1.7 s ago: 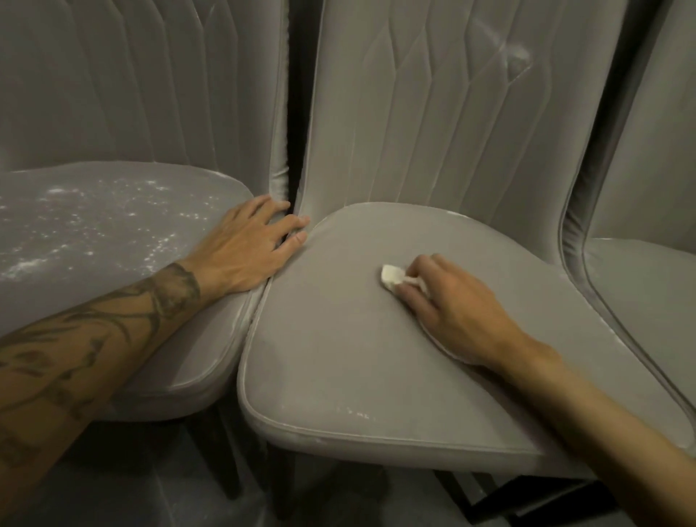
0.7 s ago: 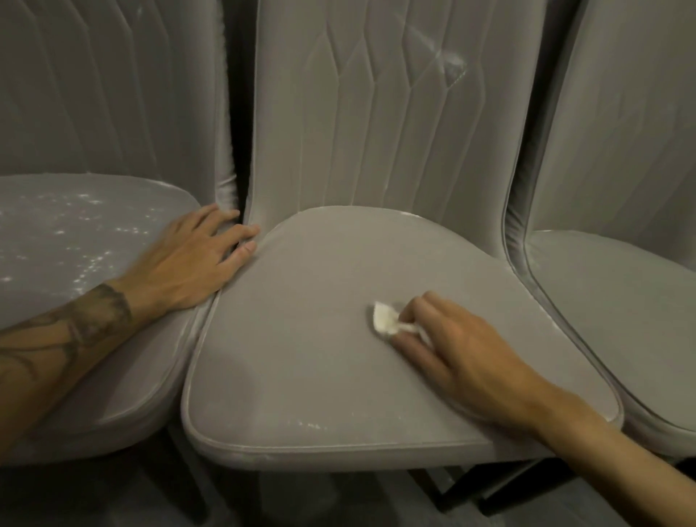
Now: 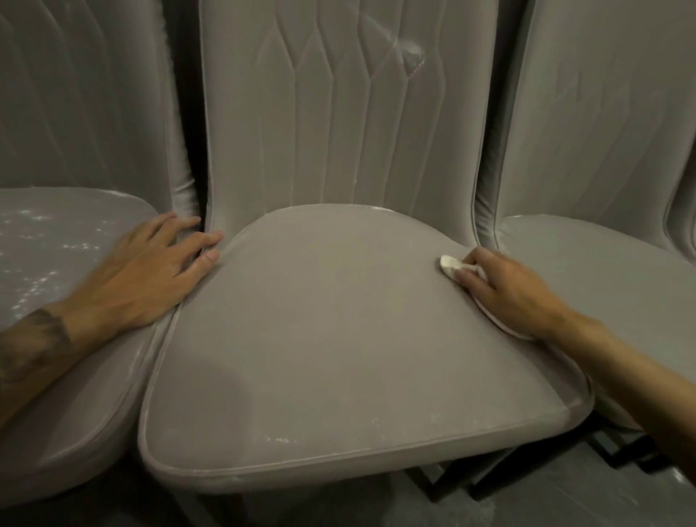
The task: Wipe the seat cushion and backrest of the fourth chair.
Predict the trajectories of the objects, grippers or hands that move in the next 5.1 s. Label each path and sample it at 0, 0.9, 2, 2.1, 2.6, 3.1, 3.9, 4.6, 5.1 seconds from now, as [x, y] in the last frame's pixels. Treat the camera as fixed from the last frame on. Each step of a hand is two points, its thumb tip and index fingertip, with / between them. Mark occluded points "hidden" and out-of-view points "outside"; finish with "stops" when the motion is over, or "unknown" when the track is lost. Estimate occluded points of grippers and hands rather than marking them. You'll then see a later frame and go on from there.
white cleaning wipe: [457, 267] [499, 324] [292, 351] [161, 392] [105, 393] [167, 332] [114, 430] [104, 453] [122, 470]
left hand: [211, 251]/[216, 235] [211, 249]/[213, 236] [215, 251]/[216, 237] [212, 251]/[216, 236] [214, 252]/[219, 237] [203, 242]/[216, 231] [195, 269]/[206, 246] [209, 287]/[208, 279] [212, 293]/[207, 277]
right hand: [453, 271]/[462, 275] [499, 329]/[510, 331] [297, 383]/[302, 366] [176, 406]/[190, 386] [101, 409]/[132, 378] [168, 332]/[187, 321] [109, 442]/[129, 433] [104, 458]/[124, 439] [132, 475]/[151, 456]

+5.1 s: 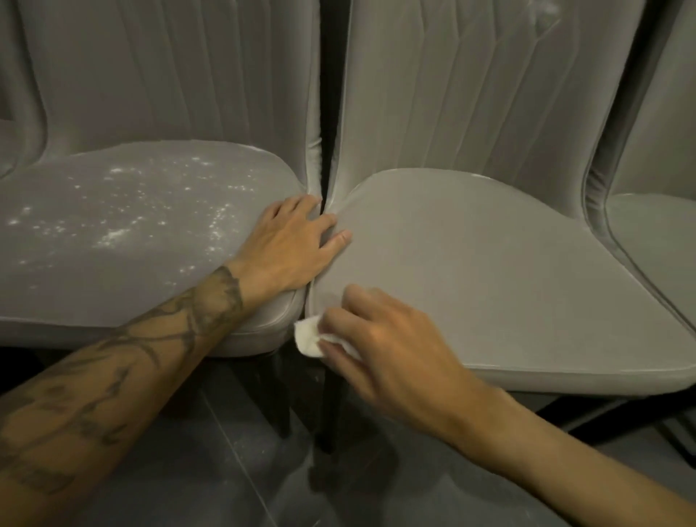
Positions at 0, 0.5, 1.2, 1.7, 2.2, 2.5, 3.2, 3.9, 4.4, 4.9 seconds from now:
white cleaning wipe: [312, 338] [380, 343] [667, 323] [625, 272] [347, 281] [295, 356] [579, 252] [444, 164] [427, 165] [402, 165]
left hand: [346, 232]/[334, 221] [351, 233]/[333, 219] [353, 234]/[333, 221] [352, 235]/[330, 224] [355, 234]/[336, 220] [351, 235]/[333, 224] [350, 223]/[333, 224] [358, 201]/[343, 200] [355, 205]/[347, 194] [354, 204]/[346, 193]
right hand: [322, 341]/[327, 334] [394, 352]/[399, 351] [675, 331]/[679, 333] [628, 277]/[637, 284] [358, 287]/[361, 277] [303, 355]/[311, 347] [590, 259]/[600, 258] [463, 164]/[463, 165] [446, 169]/[444, 168] [419, 170]/[417, 164]

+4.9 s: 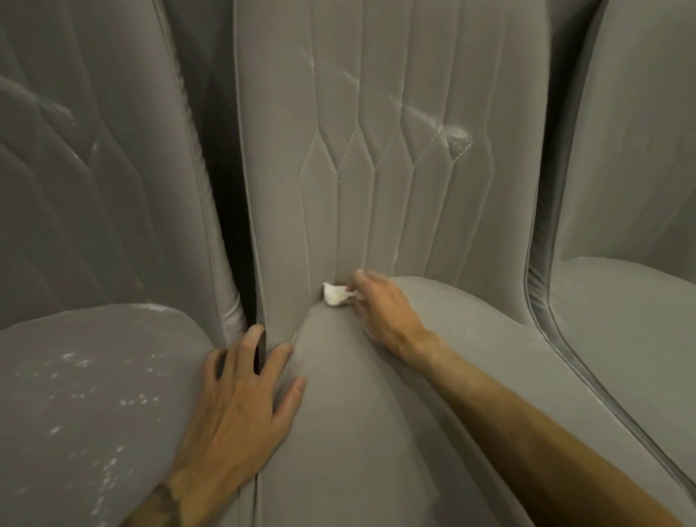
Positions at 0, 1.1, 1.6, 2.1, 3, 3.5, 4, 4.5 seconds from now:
white cleaning wipe: [339, 294] [308, 320] [265, 402] [242, 464] [454, 311] outside [257, 511] [393, 220]
left hand: [293, 383]/[281, 356] [270, 380]/[273, 350] [250, 380]/[271, 343] [240, 379]/[269, 344] [266, 382]/[270, 350] [263, 378]/[268, 352] [264, 378]/[270, 348] [289, 229]/[270, 181]
right hand: [359, 299]/[356, 289] [313, 330]/[303, 322] [285, 414]/[282, 404] [273, 445]/[266, 439] [463, 319]/[465, 313] outside outside/[272, 505] [410, 243]/[407, 230]

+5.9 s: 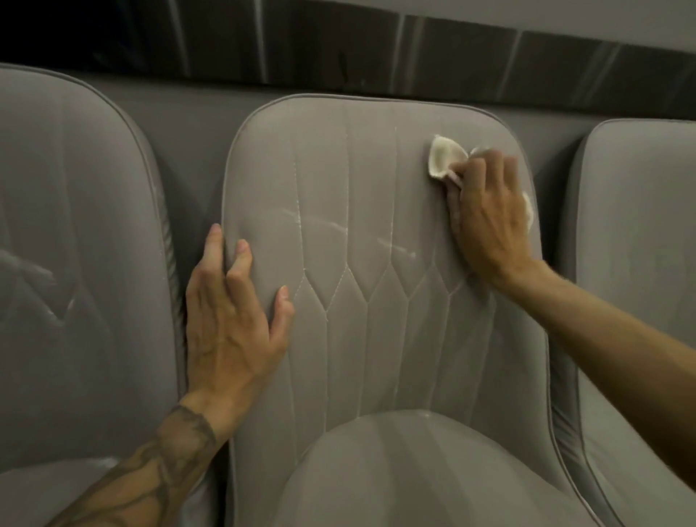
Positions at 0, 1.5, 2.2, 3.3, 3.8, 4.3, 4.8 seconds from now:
white cleaning wipe: [448, 160] [463, 150] [427, 293] [407, 329] [440, 179] [426, 107] [400, 100]
right hand: [451, 180]/[463, 175] [468, 168]/[479, 165] [439, 291]/[441, 288] [429, 331]/[423, 327] [447, 197]/[457, 195] [431, 121]/[446, 120] [407, 110]/[424, 111]

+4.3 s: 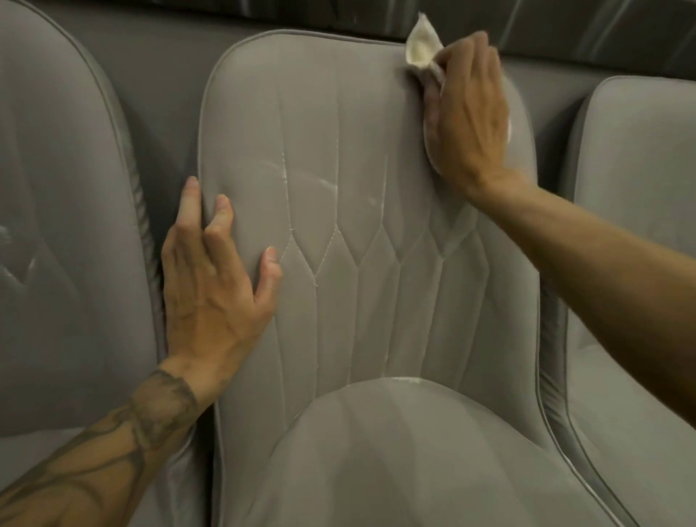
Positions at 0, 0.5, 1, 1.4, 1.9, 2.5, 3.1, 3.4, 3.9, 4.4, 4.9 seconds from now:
white cleaning wipe: [424, 50] [395, 40] [376, 87] [381, 150] [361, 260] [363, 228] [363, 285] [363, 199] [343, 101] [334, 58] [340, 95]
right hand: [430, 67]/[446, 67] [403, 51]/[422, 55] [387, 96]/[402, 97] [390, 165]/[401, 162] [374, 265]/[376, 256] [382, 236]/[377, 227] [371, 290]/[371, 275] [374, 211]/[380, 206] [350, 111]/[366, 124] [340, 67]/[355, 84] [351, 103]/[364, 116]

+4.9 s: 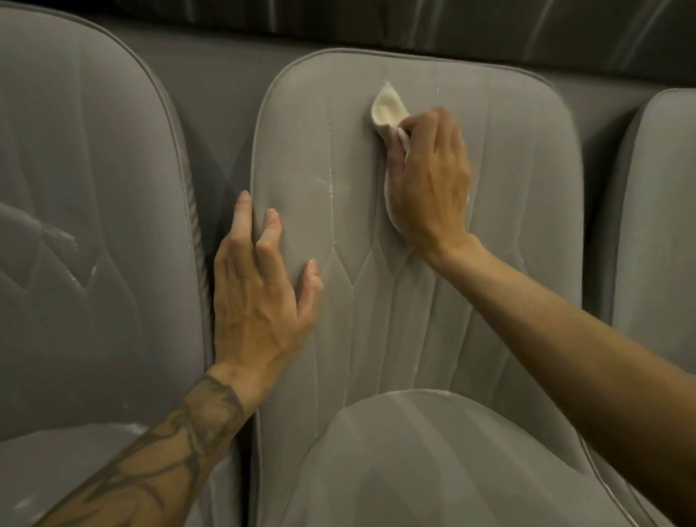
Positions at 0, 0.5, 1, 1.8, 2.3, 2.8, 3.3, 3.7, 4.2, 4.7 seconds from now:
white cleaning wipe: [389, 113] [361, 248] [342, 255] [317, 214] [279, 159] [239, 246] [251, 349] [227, 440] [257, 492] outside
left hand: [305, 260]/[265, 215] [303, 258]/[263, 215] [302, 256]/[263, 213] [298, 255]/[267, 213] [301, 257]/[271, 221] [232, 342]/[202, 285] [222, 416]/[207, 354] [223, 506]/[209, 445] [216, 515]/[211, 447] [219, 520]/[208, 447]
right hand: [401, 121]/[412, 134] [369, 258]/[377, 256] [353, 259]/[360, 256] [323, 219]/[338, 221] [293, 165]/[312, 169] [254, 254]/[271, 247] [262, 358]/[277, 354] [253, 450]/[245, 434] [267, 496]/[282, 487] outside

